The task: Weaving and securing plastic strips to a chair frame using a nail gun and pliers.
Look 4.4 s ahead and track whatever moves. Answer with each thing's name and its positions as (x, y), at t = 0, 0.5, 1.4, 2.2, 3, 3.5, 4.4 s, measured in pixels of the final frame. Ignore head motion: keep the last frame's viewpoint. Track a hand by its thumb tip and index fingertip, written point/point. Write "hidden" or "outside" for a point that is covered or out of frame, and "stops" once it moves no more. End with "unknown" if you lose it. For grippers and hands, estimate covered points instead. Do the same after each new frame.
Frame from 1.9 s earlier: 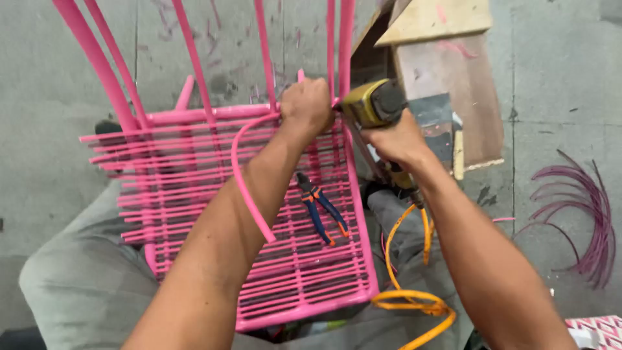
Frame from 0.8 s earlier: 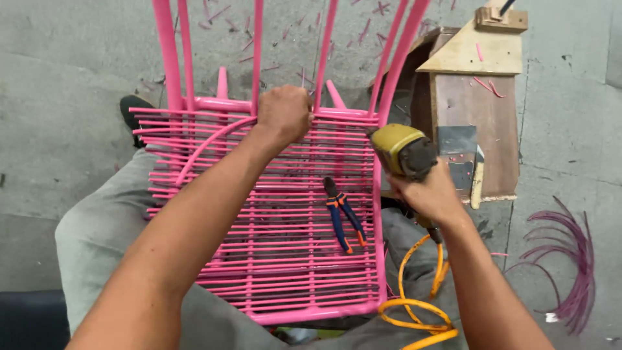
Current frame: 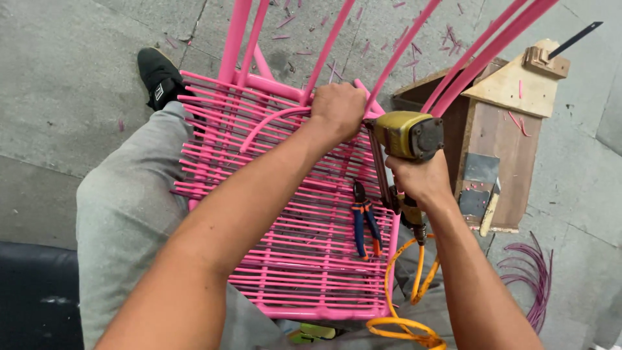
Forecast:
pink woven chair: (296, 180) (297, 181) (297, 181) (283, 177) (280, 175) (280, 175) (293, 169)
yellow pneumatic nail gun: (406, 154) (408, 153) (406, 157) (352, 144) (342, 132) (343, 132) (334, 130)
pink plastic strip: (276, 115) (278, 116) (278, 114) (239, 90) (241, 90) (241, 91) (237, 80)
left hand: (351, 110)/(351, 108) (350, 113)/(351, 108) (351, 107)/(351, 104) (297, 86)/(295, 88) (296, 91)/(297, 89) (296, 92)/(297, 89) (290, 81)/(292, 80)
right hand: (388, 159)/(389, 153) (388, 156)/(388, 150) (386, 157)/(389, 151) (331, 154)/(333, 147) (324, 139)/(323, 132) (325, 139)/(325, 134) (318, 127)/(320, 109)

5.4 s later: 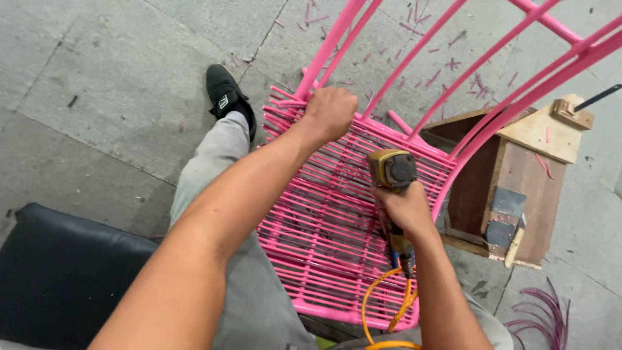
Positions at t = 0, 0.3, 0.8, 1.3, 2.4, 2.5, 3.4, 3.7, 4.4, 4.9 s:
pink woven chair: (342, 190) (342, 184) (341, 185) (336, 173) (326, 180) (326, 181) (334, 164) (338, 170) stops
yellow pneumatic nail gun: (393, 185) (394, 186) (393, 186) (363, 163) (331, 127) (332, 128) (327, 114) (347, 144) (361, 219) (358, 187)
pink plastic strip: (294, 103) (312, 104) (310, 103) (312, 99) hidden hidden hidden hidden hidden hidden
purple plastic strips: hidden (245, 88) (247, 74) (252, 70) (261, 72) (261, 73) (263, 65) (268, 75) (285, 48) (243, 72)
left hand: (344, 111)/(343, 113) (310, 100)/(304, 94) (298, 85)/(298, 79) (302, 88)/(305, 76) (299, 94)/(303, 80) (299, 92)/(301, 79) (312, 71)/(313, 66) (313, 78)/(314, 77) (299, 61)/(280, 58) (308, 96)/(298, 85)
right hand: (373, 190)/(378, 193) (375, 190)/(379, 196) (372, 190)/(378, 196) (339, 171)/(346, 175) (314, 137)/(313, 129) (314, 139)/(315, 129) (308, 125)/(307, 123) (324, 152)/(330, 147) (352, 235)/(358, 210) (340, 204)/(345, 194)

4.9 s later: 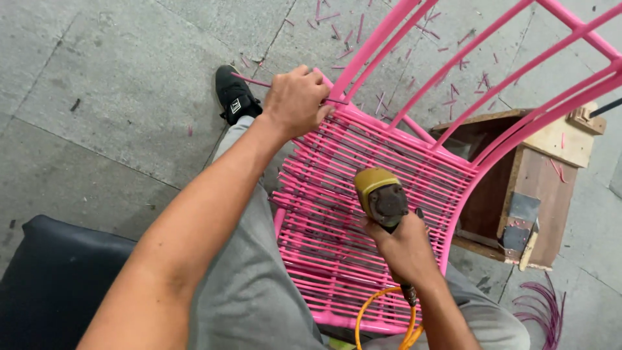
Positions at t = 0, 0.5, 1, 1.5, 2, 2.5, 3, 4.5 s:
yellow pneumatic nail gun: (385, 208) (365, 207) (360, 146) (356, 143) (353, 143) (343, 139) (356, 166) (372, 249)
purple plastic strips: (264, 85) (256, 105) (328, 87) (327, 88) (328, 88) (327, 87) (327, 76) (280, 59)
left hand: (332, 110)/(321, 98) (326, 105)/(315, 98) (326, 102)/(316, 97) (326, 103)/(313, 98) (325, 102)/(314, 96) (323, 99)/(313, 94) (325, 95)/(315, 89) (292, 75)/(280, 73)
right hand: (366, 226)/(370, 214) (347, 224)/(352, 217) (345, 155)/(348, 141) (342, 153)/(344, 139) (339, 153)/(341, 141) (329, 148)/(331, 142) (345, 184)/(346, 171) (486, 317)/(481, 316)

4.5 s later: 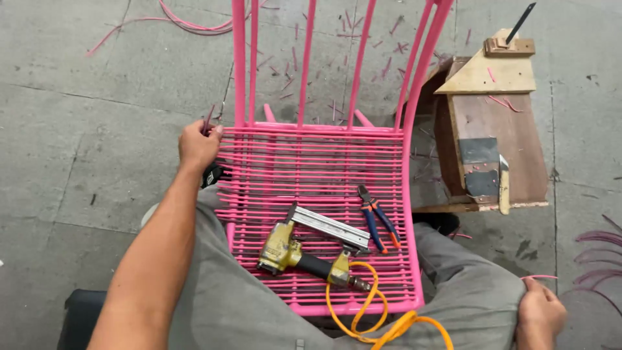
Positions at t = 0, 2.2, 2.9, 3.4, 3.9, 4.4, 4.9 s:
purple plastic strips: (207, 122) (76, 191) (356, 325) (284, 343) (246, 344) (302, 262) (285, 257)
left hand: (220, 129)/(214, 132) (65, 187)/(60, 179) (291, 316)/(304, 305) (344, 349)/(374, 339) (336, 319)/(357, 310) (406, 309)/(405, 290) (402, 257)/(394, 256)
right hand: (529, 280)/(527, 282) (457, 265)/(455, 268) (459, 325)/(464, 313) (456, 329)/(447, 287) (428, 305)/(416, 284) (424, 238)/(409, 234) (420, 235)/(400, 227)

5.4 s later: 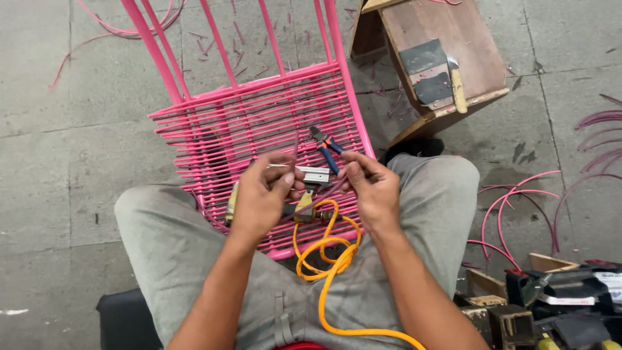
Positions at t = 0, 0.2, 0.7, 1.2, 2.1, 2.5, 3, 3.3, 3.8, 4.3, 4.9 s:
purple plastic strips: (296, 185) (304, 181) (182, 179) (248, 242) (291, 196) (316, 169) (324, 170) (322, 170) (319, 166) (319, 159) (325, 168)
knife with pale wooden handle: (458, 86) (458, 86) (458, 86) (458, 86) (458, 86) (448, 89) (425, 116) (416, 119) (424, 111) (417, 111) (413, 114)
left hand: (293, 175)/(297, 161) (302, 180)/(305, 165) (276, 124)/(279, 105) (337, 174)/(338, 167) (374, 145)/(372, 145) (399, 118)/(392, 116) (394, 116)/(387, 113) (395, 116)/(388, 113) (395, 118)/(386, 116) (393, 118)/(386, 117) (390, 121)/(387, 119)
right hand: (348, 165)/(344, 157) (344, 172)/(342, 160) (340, 170)/(337, 157) (365, 161)/(364, 154) (402, 139)/(399, 141) (441, 108)/(455, 106) (437, 116)/(441, 105) (414, 135)/(416, 125) (422, 126)/(420, 120) (420, 123)/(417, 120) (422, 127)/(419, 128)

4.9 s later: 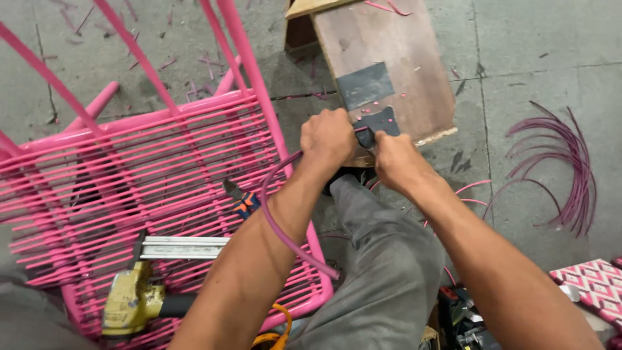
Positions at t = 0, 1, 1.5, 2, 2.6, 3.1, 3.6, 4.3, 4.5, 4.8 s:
yellow pneumatic nail gun: (154, 294) (154, 294) (154, 294) (154, 294) (154, 294) (228, 276) (241, 289) (309, 138) (305, 134) (303, 135)
purple plastic strips: (264, 194) (192, 231) (157, 251) (166, 218) (157, 197) (160, 201) (175, 184) (199, 181) (203, 182) (206, 180)
knife with pale wooden handle: (373, 141) (426, 124) stops
left hand: (344, 134)/(341, 129) (311, 128)/(310, 127) (271, 131)/(268, 131) (281, 137)/(279, 132) (264, 95)/(261, 91) (265, 102)/(262, 97) (259, 99)/(258, 97) (259, 103)/(260, 99) (261, 102)/(263, 100) (260, 99)/(264, 99)
right hand: (383, 146)/(379, 145) (327, 141)/(323, 128) (305, 130)/(305, 128) (294, 126)/(295, 124) (289, 130)/(285, 134) (209, 309)/(212, 293) (247, 313)/(234, 281) (319, 149)/(318, 119) (318, 147)/(314, 124) (318, 147)/(313, 134)

